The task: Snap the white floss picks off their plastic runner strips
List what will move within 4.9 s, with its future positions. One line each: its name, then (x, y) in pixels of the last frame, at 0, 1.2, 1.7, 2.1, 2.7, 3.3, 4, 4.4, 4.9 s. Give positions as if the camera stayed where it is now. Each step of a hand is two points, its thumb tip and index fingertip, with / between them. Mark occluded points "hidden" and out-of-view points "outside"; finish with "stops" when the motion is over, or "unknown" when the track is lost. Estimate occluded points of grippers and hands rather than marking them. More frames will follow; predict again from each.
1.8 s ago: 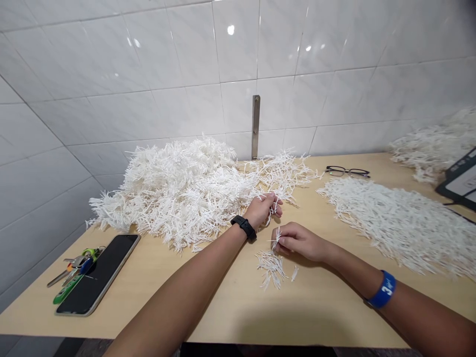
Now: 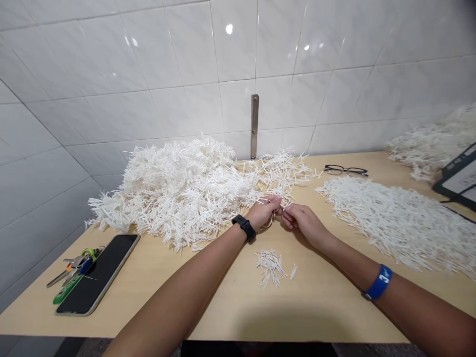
left hand: (285, 195)/(278, 210) (280, 196)/(272, 205) (282, 195)/(278, 206) (287, 201)/(280, 211) (278, 191)/(277, 201) (285, 198)/(279, 207) (290, 200)/(284, 213) (289, 199)/(275, 211) (278, 189)/(265, 205)
right hand: (282, 205)/(293, 223) (272, 222)/(281, 235) (285, 208)/(286, 210) (285, 203)/(288, 215) (272, 250)/(278, 255) (287, 203)/(287, 198) (280, 211)/(288, 226) (285, 213)/(287, 227) (273, 237)/(276, 249)

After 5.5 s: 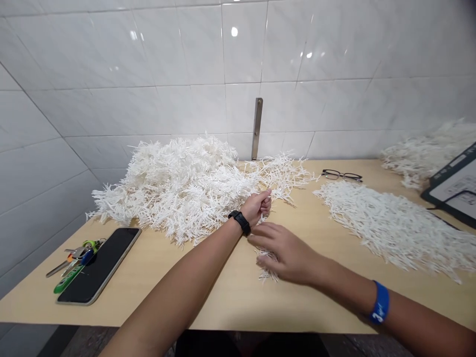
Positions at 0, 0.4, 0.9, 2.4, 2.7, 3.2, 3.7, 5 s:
branched white runner strip with picks: hidden hidden hidden (292, 201) (291, 204) (285, 205) (278, 209) (282, 211)
left hand: (274, 188)/(264, 202) (269, 185)/(259, 200) (273, 189)/(265, 202) (275, 207)/(279, 189) (267, 203)/(275, 196) (262, 200)/(271, 194) (265, 204)/(273, 200) (273, 207)/(275, 204)
right hand: (258, 258)/(247, 242) (293, 238)/(281, 223) (300, 209)/(290, 197) (317, 185)/(316, 191) (320, 184)/(316, 187) (300, 192)/(301, 184) (284, 205)/(278, 199) (284, 197)/(289, 206)

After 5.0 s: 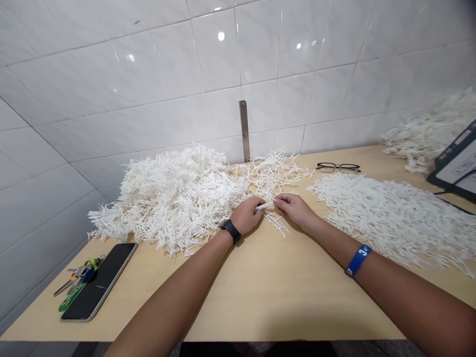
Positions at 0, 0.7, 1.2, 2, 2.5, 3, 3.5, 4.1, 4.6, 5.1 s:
branched white runner strip with picks: (272, 214) (269, 215) (270, 219) (273, 221) (275, 222) (270, 222) stops
left hand: (263, 210)/(266, 207) (269, 209)/(265, 216) (271, 207)/(264, 220) (266, 200)/(258, 214) (267, 200)/(259, 215) (267, 202)/(259, 214) (270, 205)/(262, 216) (264, 197)/(256, 206) (268, 202)/(262, 211) (273, 209)/(263, 216)
right hand: (271, 200)/(278, 208) (263, 214)/(271, 221) (266, 217)/(272, 226) (279, 196)/(282, 204) (312, 178)/(294, 183) (266, 205)/(271, 214) (265, 216)/(275, 225) (301, 186)/(299, 199) (266, 205)/(275, 217) (269, 201)/(270, 204)

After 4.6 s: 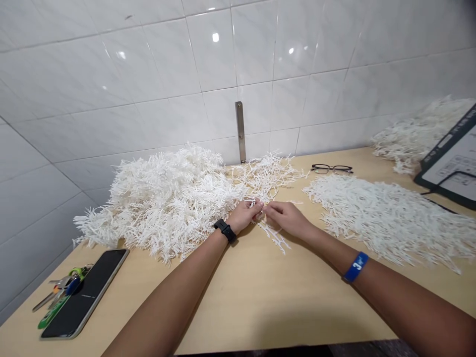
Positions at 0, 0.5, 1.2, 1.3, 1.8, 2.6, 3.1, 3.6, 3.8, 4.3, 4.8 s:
branched white runner strip with picks: (269, 224) (269, 225) (270, 234) (269, 234) (263, 236) (264, 235) (264, 232) (266, 236) (265, 235) (255, 228) (260, 228)
left hand: (266, 203)/(259, 212) (271, 210)/(261, 218) (268, 208)/(259, 221) (266, 207)/(259, 220) (266, 211)/(257, 221) (259, 205)/(250, 217) (263, 205)/(256, 215) (266, 208)/(257, 219) (266, 210)/(257, 221) (256, 198)/(246, 211) (258, 198)/(260, 207)
right hand: (264, 207)/(273, 218) (267, 203)/(268, 206) (262, 212)/(270, 226) (263, 212)/(266, 225) (267, 214)/(273, 229) (274, 203)/(279, 219) (289, 184)/(285, 194) (264, 213)/(262, 221) (262, 219)/(266, 228) (273, 207)/(278, 217) (281, 191)/(274, 193)

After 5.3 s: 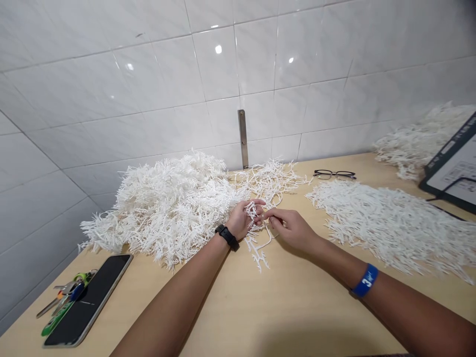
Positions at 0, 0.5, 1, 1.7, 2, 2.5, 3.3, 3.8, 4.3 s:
left hand: (252, 199)/(263, 205) (272, 213)/(267, 214) (275, 219)/(270, 220) (272, 213)/(266, 214) (273, 217)/(267, 218) (268, 212)/(263, 214) stops
right hand: (272, 219)/(262, 224) (270, 210)/(276, 224) (267, 213)/(276, 227) (273, 208)/(275, 217) (266, 217)/(277, 228) (294, 192)/(296, 205) (265, 219)/(271, 226) (273, 215)/(282, 223) (301, 198)/(295, 197)

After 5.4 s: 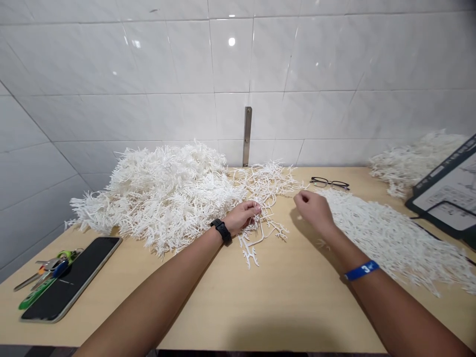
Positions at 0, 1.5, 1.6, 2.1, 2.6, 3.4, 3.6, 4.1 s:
right hand: (296, 200)/(297, 207) (316, 198)/(313, 189) (310, 199)/(305, 192) (254, 221)/(263, 229) (257, 221)/(268, 228) (252, 224)/(266, 231) (256, 222)/(267, 230) (263, 228)/(270, 231)

